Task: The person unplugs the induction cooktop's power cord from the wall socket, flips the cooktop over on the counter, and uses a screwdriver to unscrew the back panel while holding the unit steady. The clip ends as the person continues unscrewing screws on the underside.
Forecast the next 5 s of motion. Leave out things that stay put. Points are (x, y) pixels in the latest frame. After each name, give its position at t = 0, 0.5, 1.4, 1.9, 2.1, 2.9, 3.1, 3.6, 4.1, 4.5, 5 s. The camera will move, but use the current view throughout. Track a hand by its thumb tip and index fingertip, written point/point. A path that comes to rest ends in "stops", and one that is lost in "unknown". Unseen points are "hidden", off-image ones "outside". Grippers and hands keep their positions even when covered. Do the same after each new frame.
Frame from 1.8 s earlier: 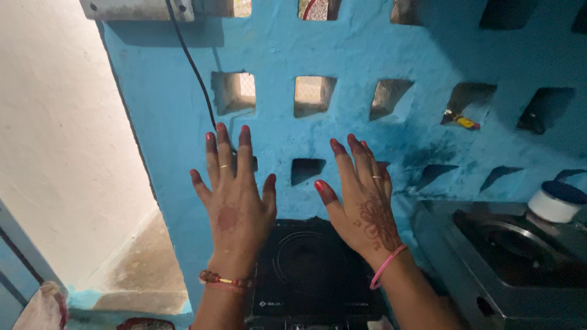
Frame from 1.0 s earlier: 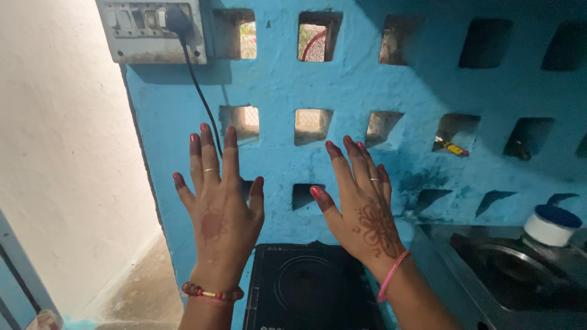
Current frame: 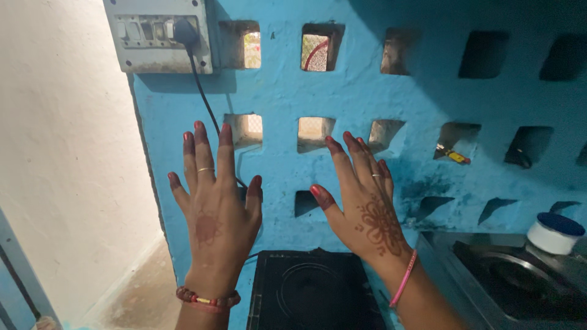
left hand: (258, 182)/(224, 126) (261, 182)/(227, 127) (276, 189)/(238, 141) (282, 193)/(249, 142) (280, 191)/(247, 140) (274, 187)/(243, 136) (271, 190)/(238, 141) (252, 182)/(218, 129) (243, 187)/(206, 139) (231, 174)/(193, 124) (203, 142)/(160, 88)
right hand: (313, 189)/(332, 138) (321, 194)/(339, 144) (321, 209)/(339, 159) (321, 209)/(341, 161) (321, 209)/(339, 160) (315, 208)/(333, 158) (309, 211)/(326, 161) (296, 200)/(310, 150) (274, 203)/(285, 147) (265, 195)/(275, 139) (239, 168)/(245, 108)

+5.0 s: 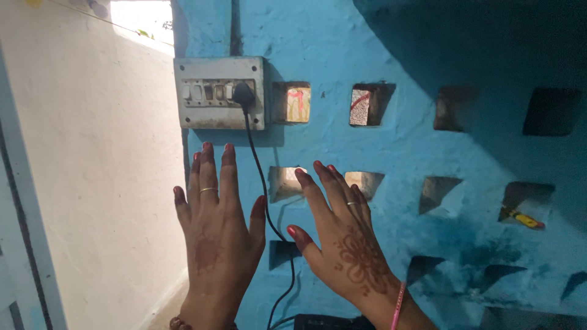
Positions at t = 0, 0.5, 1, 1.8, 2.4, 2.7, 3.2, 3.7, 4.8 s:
black power plug with cord: (243, 94) (243, 94) (243, 94) (243, 94) (243, 94) (243, 94) (245, 93) (244, 92) (239, 79)
left hand: (257, 202)/(223, 149) (237, 163)/(202, 112) (215, 155)/(184, 108) (226, 130)/(201, 89) (236, 124)/(225, 96) (244, 110)/(237, 86) (254, 105)/(237, 84) (255, 100)/(237, 85) (254, 89)/(235, 72)
right hand: (292, 231)/(302, 168) (265, 191)/(270, 138) (247, 171)/(250, 121) (234, 139)/(229, 97) (253, 124)/(243, 85) (251, 111)/(240, 80) (267, 104)/(260, 69) (271, 111)/(262, 76) (266, 114)/(259, 73)

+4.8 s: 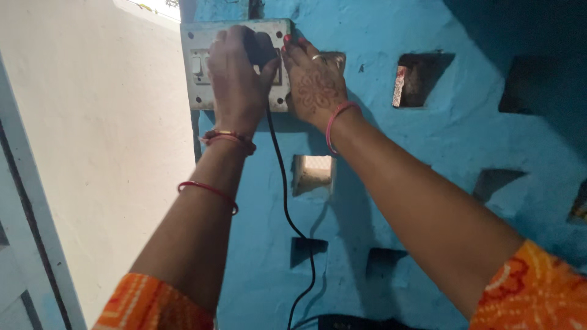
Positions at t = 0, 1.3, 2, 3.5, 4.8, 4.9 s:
black power plug with cord: (261, 48) (331, 92) (465, 140) (581, 276) outside outside
left hand: (276, 61)/(254, 40) (327, 111)/(296, 55) (381, 241)/(383, 238) (423, 306)/(421, 269) outside/(372, 287) (382, 328)/(372, 284)
right hand: (289, 94)/(282, 42) (322, 107)/(327, 78) (455, 156)/(468, 121) (456, 289)/(451, 261) (434, 320)/(436, 291) (434, 322)/(437, 293)

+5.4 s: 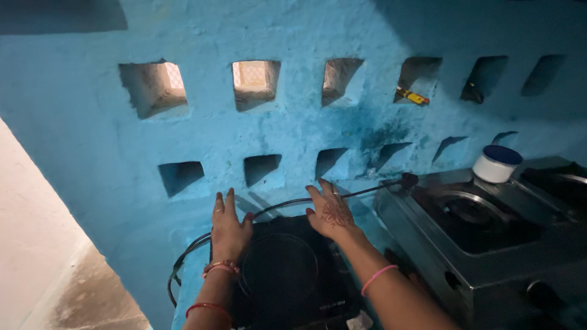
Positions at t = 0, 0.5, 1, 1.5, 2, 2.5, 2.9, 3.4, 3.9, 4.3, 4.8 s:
left hand: (251, 215)/(230, 185) (239, 219)/(214, 190) (237, 237)/(208, 209) (238, 269)/(208, 240) (248, 311)/(219, 278) (253, 319)/(231, 293) (256, 321)/(234, 293) (287, 318)/(264, 284) (318, 317)/(297, 285) (253, 310)/(230, 287) (242, 312)/(214, 293)
right hand: (308, 211)/(309, 186) (305, 220)/(305, 186) (309, 240)/(310, 206) (318, 268)/(318, 233) (325, 305)/(325, 268) outside/(322, 291) outside/(327, 302) outside/(336, 303) outside/(349, 306) outside/(319, 303) (322, 311)/(335, 273)

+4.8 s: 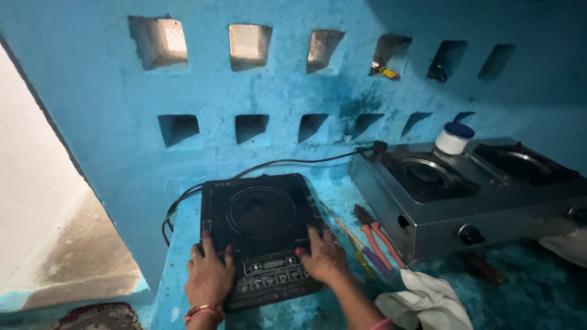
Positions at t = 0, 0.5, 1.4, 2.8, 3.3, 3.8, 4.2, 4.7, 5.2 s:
black induction cooktop: (265, 237) (265, 237) (265, 237) (295, 217) (298, 212) (296, 208) (296, 210) (287, 209) (280, 208)
left hand: (229, 248)/(205, 233) (227, 246)/(198, 230) (220, 239)/(191, 236) (256, 236)/(253, 248) (274, 219)/(265, 235) (291, 158)/(273, 149) (309, 134)/(284, 128) (292, 150)/(260, 133) (281, 148)/(255, 129)
right hand: (297, 251)/(311, 223) (307, 242)/(322, 225) (312, 230)/(329, 235) (323, 177)/(337, 178) (310, 170)/(327, 163) (299, 166)/(313, 155) (310, 154)/(313, 155) (308, 161)/(307, 149) (287, 156)/(285, 144)

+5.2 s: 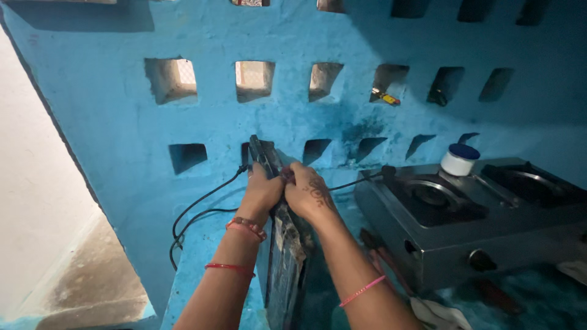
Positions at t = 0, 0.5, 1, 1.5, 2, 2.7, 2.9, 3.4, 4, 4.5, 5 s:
black induction cooktop: (283, 234) (276, 230) (270, 221) (265, 214) (263, 211) (260, 216) (259, 217) (261, 223) (251, 237) (258, 249) (272, 259)
left hand: (284, 174)/(260, 155) (270, 181)/(264, 164) (265, 189)/(257, 162) (262, 193)/(251, 168) (258, 196)/(243, 165) (255, 195)/(245, 169) (253, 193)/(241, 166) (254, 190)/(251, 164) (230, 180)/(233, 170) (214, 196)/(219, 179) (209, 229)/(213, 208)
right hand: (290, 182)/(289, 169) (280, 152)/(270, 158) (272, 146)/(256, 161) (254, 156)/(243, 174) (257, 140)/(235, 167) (281, 222)/(270, 225) (287, 253)/(281, 232) (284, 246)/(270, 243) (269, 225)/(248, 246) (284, 222)/(276, 241) (302, 218)/(304, 227)

